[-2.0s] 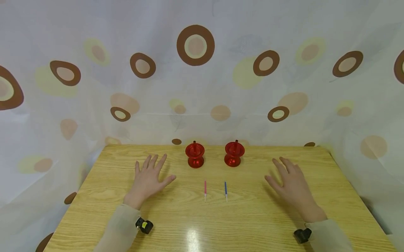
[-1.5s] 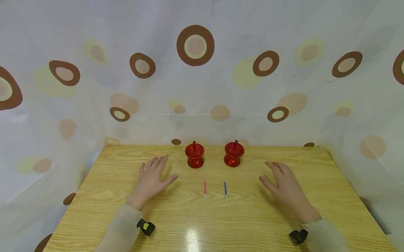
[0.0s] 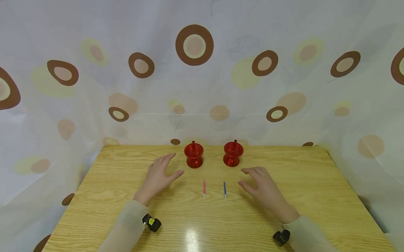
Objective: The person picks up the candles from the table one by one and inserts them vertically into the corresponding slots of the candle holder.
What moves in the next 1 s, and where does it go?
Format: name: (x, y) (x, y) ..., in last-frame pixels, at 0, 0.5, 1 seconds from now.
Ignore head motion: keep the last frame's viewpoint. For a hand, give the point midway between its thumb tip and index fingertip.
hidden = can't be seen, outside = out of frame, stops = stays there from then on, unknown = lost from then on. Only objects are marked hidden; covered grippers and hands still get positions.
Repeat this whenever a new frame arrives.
right hand: (243, 175) (238, 176) (233, 178)

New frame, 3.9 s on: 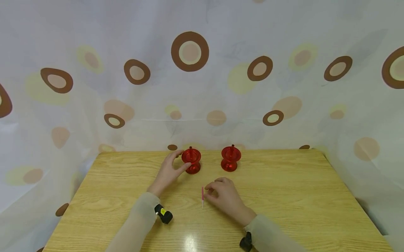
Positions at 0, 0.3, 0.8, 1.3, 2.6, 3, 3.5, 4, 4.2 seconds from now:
pink birthday candle: (203, 196) (203, 196) (203, 197) (202, 196) (200, 191) (199, 187) (198, 177) (199, 168) (199, 166)
right hand: (210, 190) (208, 191) (208, 194) (206, 195) (207, 192) (206, 187) (203, 178) (204, 169) (204, 166)

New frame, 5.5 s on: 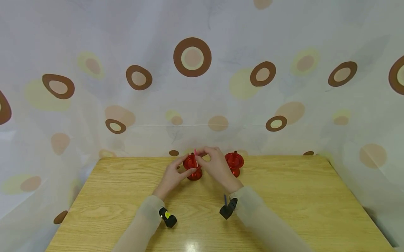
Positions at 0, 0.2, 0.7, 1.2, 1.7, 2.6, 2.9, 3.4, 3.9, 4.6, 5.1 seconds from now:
pink birthday candle: (196, 157) (196, 155) (195, 150) (194, 146) (193, 144) (192, 145) (192, 145) (192, 147) (192, 148) stops
right hand: (200, 155) (200, 153) (199, 148) (198, 144) (197, 143) (196, 144) (196, 145) (196, 145) (196, 146) stops

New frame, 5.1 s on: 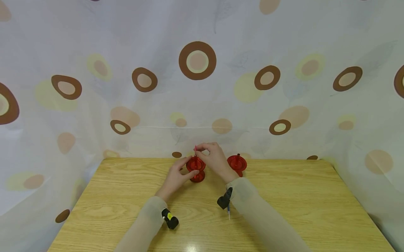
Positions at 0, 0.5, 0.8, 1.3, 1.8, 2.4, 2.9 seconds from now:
right hand: (200, 150) (200, 151) (200, 152) (203, 154) (208, 157) (216, 160) (223, 163)

